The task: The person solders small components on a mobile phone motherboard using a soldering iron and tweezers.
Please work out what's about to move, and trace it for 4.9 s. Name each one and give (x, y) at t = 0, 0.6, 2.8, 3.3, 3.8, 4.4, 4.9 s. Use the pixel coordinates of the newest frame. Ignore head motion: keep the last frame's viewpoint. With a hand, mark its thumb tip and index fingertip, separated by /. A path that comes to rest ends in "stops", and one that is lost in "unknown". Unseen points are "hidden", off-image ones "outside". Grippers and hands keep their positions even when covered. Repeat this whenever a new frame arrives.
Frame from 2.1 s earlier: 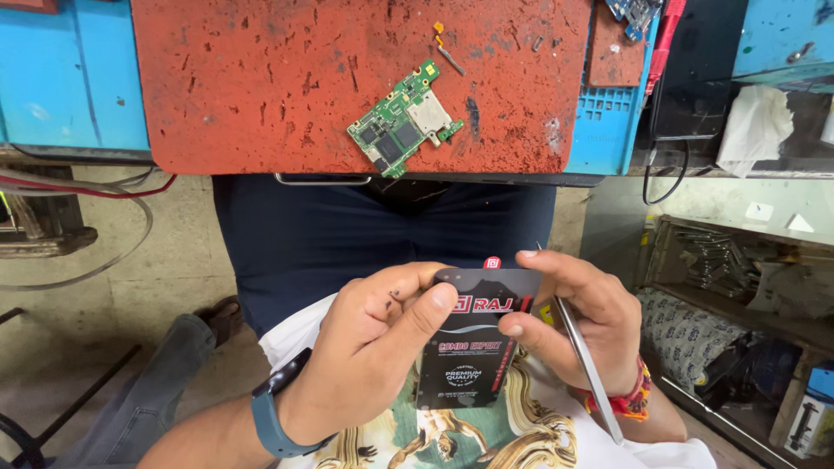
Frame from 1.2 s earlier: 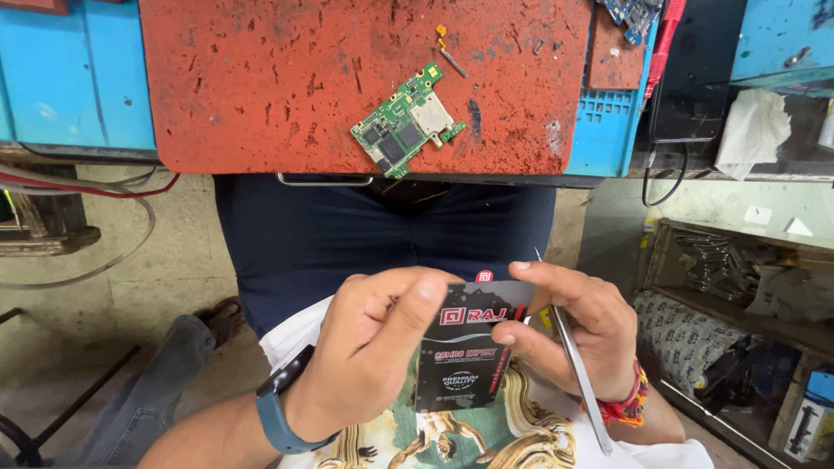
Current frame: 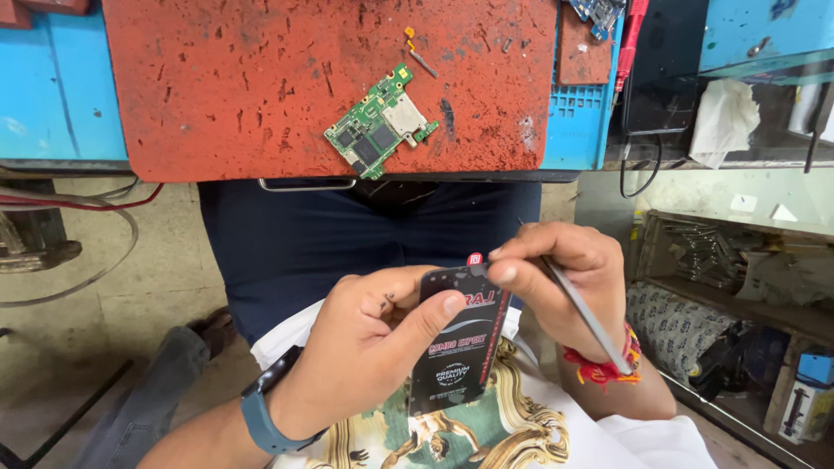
phone display with RAJ protective film: (457, 340) (446, 322) hidden outside stops
metal tweezers: (579, 304) (563, 310) outside (535, 175) (509, 178) stops
green phone motherboard: (380, 126) (380, 126) (370, 110) (372, 114) (383, 128) stops
left hand: (455, 307)/(473, 287) (424, 279)/(448, 269) (367, 170)/(343, 117) (388, 171)/(357, 109) (397, 160)/(368, 115) stops
right hand: (492, 269)/(498, 260) (490, 306)/(487, 247) outside (462, 163)/(493, 157) (438, 147)/(478, 156) (430, 140)/(475, 157) (434, 140)/(476, 151)

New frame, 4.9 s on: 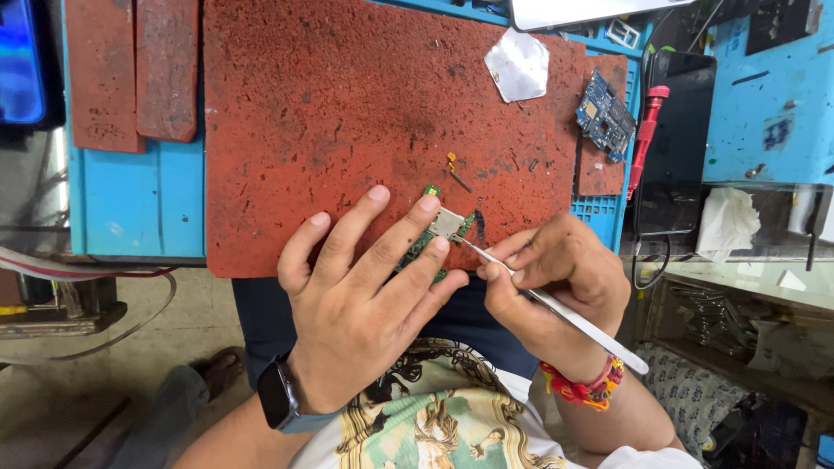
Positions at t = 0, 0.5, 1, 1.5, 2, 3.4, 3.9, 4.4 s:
metal tweezers: (555, 306) (552, 308) (546, 311) (543, 303) (535, 304) (543, 302) (550, 298) (554, 310)
left hand: (457, 277)/(438, 247) (460, 279)/(440, 243) (455, 288)/(452, 245) (464, 286)/(452, 247) (463, 278)/(455, 243) (463, 285)/(454, 248) (463, 289)/(456, 250) (455, 289)/(438, 259)
right hand: (488, 264)/(526, 281) (488, 264)/(530, 284) (490, 265)/(526, 285) (485, 258)/(520, 277) (480, 252)/(517, 278) (488, 253)/(523, 278) (498, 251)/(531, 273) (495, 267)/(529, 284)

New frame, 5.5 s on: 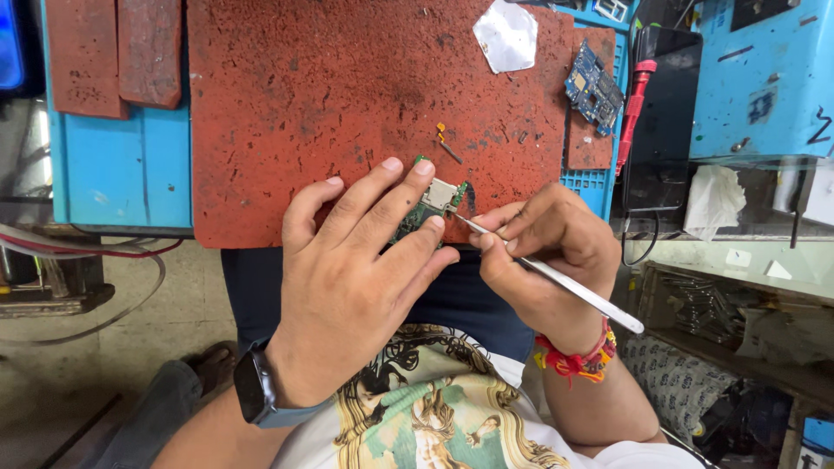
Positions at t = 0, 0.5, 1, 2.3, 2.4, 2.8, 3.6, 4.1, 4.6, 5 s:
metal tweezers: (547, 272) (547, 272) (548, 273) (550, 283) stops
white dual-camera smartphone: hidden hidden hidden hidden outside outside outside (200, 466) (209, 454) (230, 410)
left hand: (449, 260)/(433, 224) (447, 257)/(433, 225) (448, 258)/(434, 226) (337, 336)/(322, 319) (299, 370)/(287, 347) outside (85, 392)/(258, 343) (133, 343)/(290, 334) (146, 324)/(293, 326) (270, 354)/(273, 308)
right hand: (483, 236)/(523, 253) (486, 234)/(522, 250) (486, 232)/(524, 250) (488, 243)/(522, 261) (486, 244)/(521, 267) (483, 248)/(516, 270) (490, 238)/(522, 257) stops

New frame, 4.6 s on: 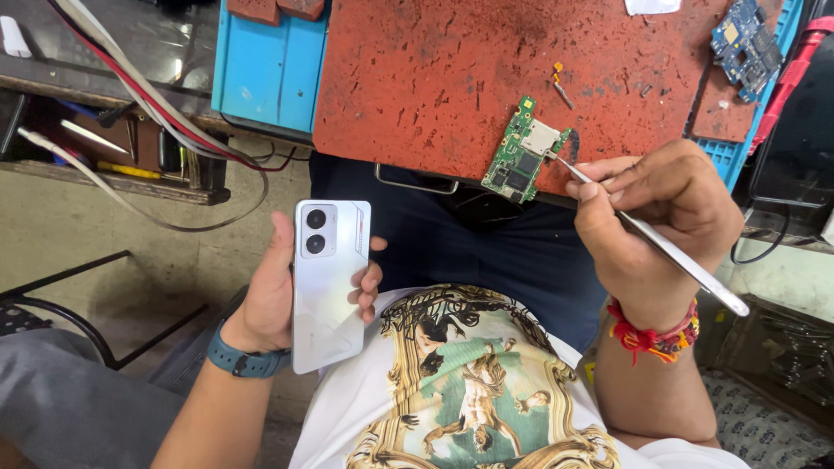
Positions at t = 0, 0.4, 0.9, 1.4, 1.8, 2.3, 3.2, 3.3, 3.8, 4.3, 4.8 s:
metal tweezers: (653, 236) (651, 234) (651, 235) (661, 231) (662, 224) (658, 225) (654, 227) (652, 225) (639, 213) (648, 217) (628, 222)
green phone motherboard: (525, 152) (525, 152) (525, 152) (525, 152) (525, 152) (525, 152) (525, 152) (525, 152) (525, 152) (536, 130) (539, 129)
white dual-camera smartphone: (330, 285) (336, 277) (335, 244) (285, 236) hidden hidden hidden hidden hidden hidden hidden
left hand: (268, 211)/(379, 247) (354, 269)/(359, 237) (371, 262)/(308, 209) (329, 259)/(256, 213) (195, 273)/(155, 262) (199, 262)/(169, 254) (186, 261)/(168, 254) (180, 265)/(162, 258) (431, 228)/(428, 212) (556, 175)/(552, 59) (542, 180)/(538, 88)
right hand: (591, 178)/(626, 198) (591, 178)/(628, 201) (592, 182)/(626, 206) (598, 181)/(625, 205) (600, 178)/(635, 196) (593, 185)/(629, 197) (597, 192)/(631, 195) (594, 192)/(629, 193) (580, 199)/(616, 184) (591, 202)/(624, 186) (576, 207)/(611, 193)

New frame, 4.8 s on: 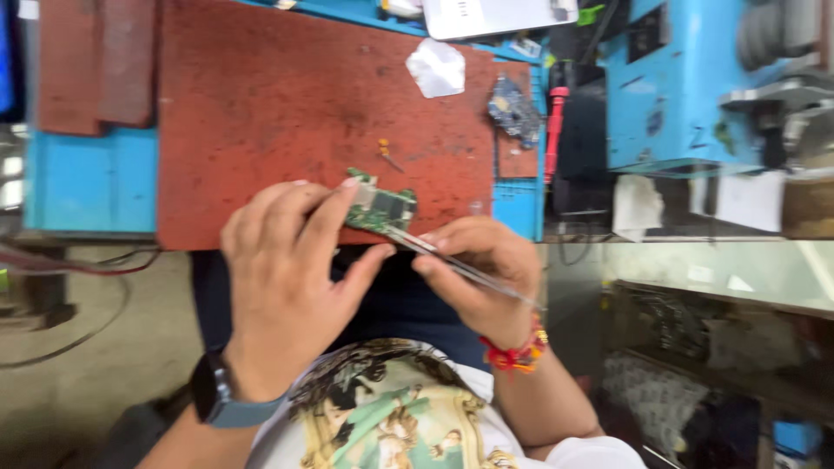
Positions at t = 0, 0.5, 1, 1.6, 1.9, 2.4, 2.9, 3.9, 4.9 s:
metal tweezers: (465, 270) (458, 287) (403, 348) (271, 278) (267, 274) (275, 263) (268, 242) (260, 240) (260, 237)
left hand: (387, 251)/(354, 185) (375, 268)/(347, 216) (384, 356)/(389, 315) (336, 254)/(317, 236) (327, 249)/(313, 233) (333, 224)/(306, 210) (335, 221)/(313, 204) (320, 222)/(301, 205) (319, 225)/(304, 210)
right hand: (425, 264)/(445, 250) (411, 283)/(439, 263) (385, 379)/(409, 326) (398, 248)/(414, 208) (388, 250)/(409, 220) (393, 244)/(405, 229) (389, 240)/(402, 227) (522, 101)/(546, 55) unknown

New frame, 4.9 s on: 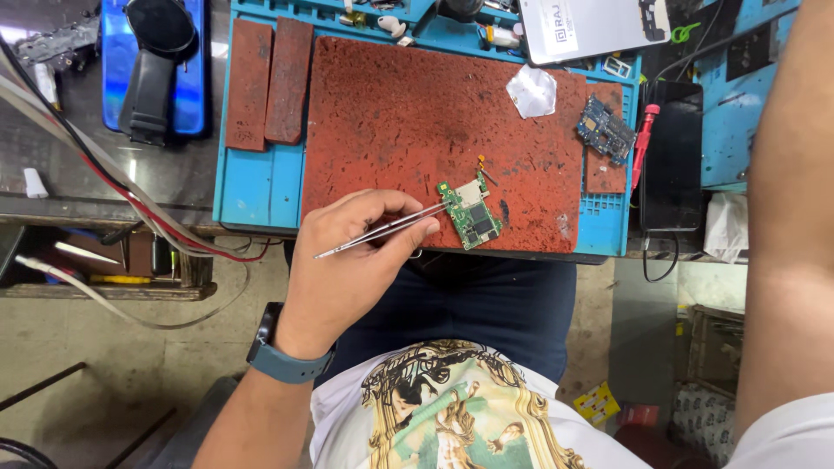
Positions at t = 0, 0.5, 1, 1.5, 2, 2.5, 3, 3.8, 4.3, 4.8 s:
metal tweezers: (380, 231) (383, 229) (381, 235) (383, 246) (377, 251) (373, 267) (367, 266) (429, 303) (433, 306) (435, 306)
green phone motherboard: (469, 212) (469, 212) (469, 212) (469, 212) (489, 221) (488, 215) stops
green-handled soldering iron: hidden hidden hidden (599, 274) (586, 268) (580, 271) (598, 258) (581, 272) stops
left hand: (430, 224)/(417, 210) (436, 222)/(424, 211) (436, 223)/(421, 210) (435, 226)/(412, 216) (435, 235)/(414, 223) (433, 237)/(440, 214) (432, 236)/(439, 216) (462, 241)/(463, 201) (460, 241)/(458, 216) (461, 241)/(457, 217)

